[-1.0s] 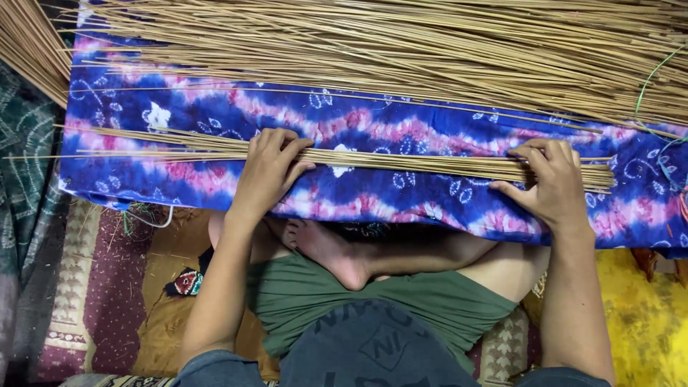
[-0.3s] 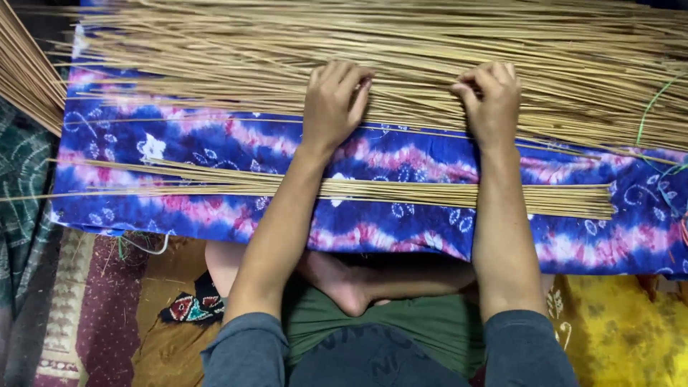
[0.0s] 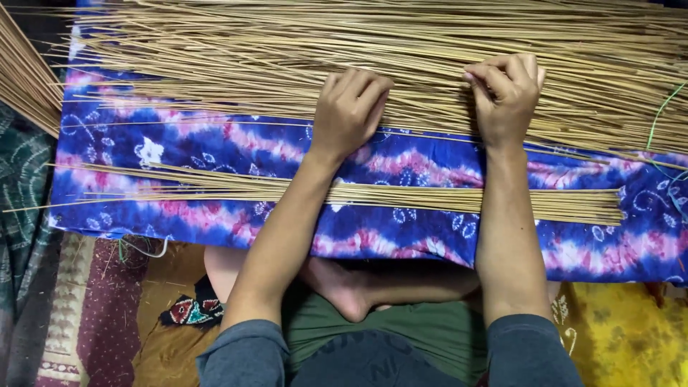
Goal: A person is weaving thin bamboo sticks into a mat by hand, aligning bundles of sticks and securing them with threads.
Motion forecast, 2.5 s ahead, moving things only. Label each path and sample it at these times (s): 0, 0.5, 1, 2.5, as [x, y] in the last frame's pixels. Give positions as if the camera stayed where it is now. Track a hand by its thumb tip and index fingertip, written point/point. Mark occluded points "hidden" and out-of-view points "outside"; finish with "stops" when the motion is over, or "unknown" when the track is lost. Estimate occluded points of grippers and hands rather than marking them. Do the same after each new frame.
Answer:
left hand: [388, 88]/[390, 82] [408, 108]/[402, 66] [401, 120]/[399, 117] [372, 90]/[367, 90]
right hand: [464, 67]/[467, 69] [433, 94]/[424, 94] [439, 94]/[441, 95] [435, 86]/[437, 86]

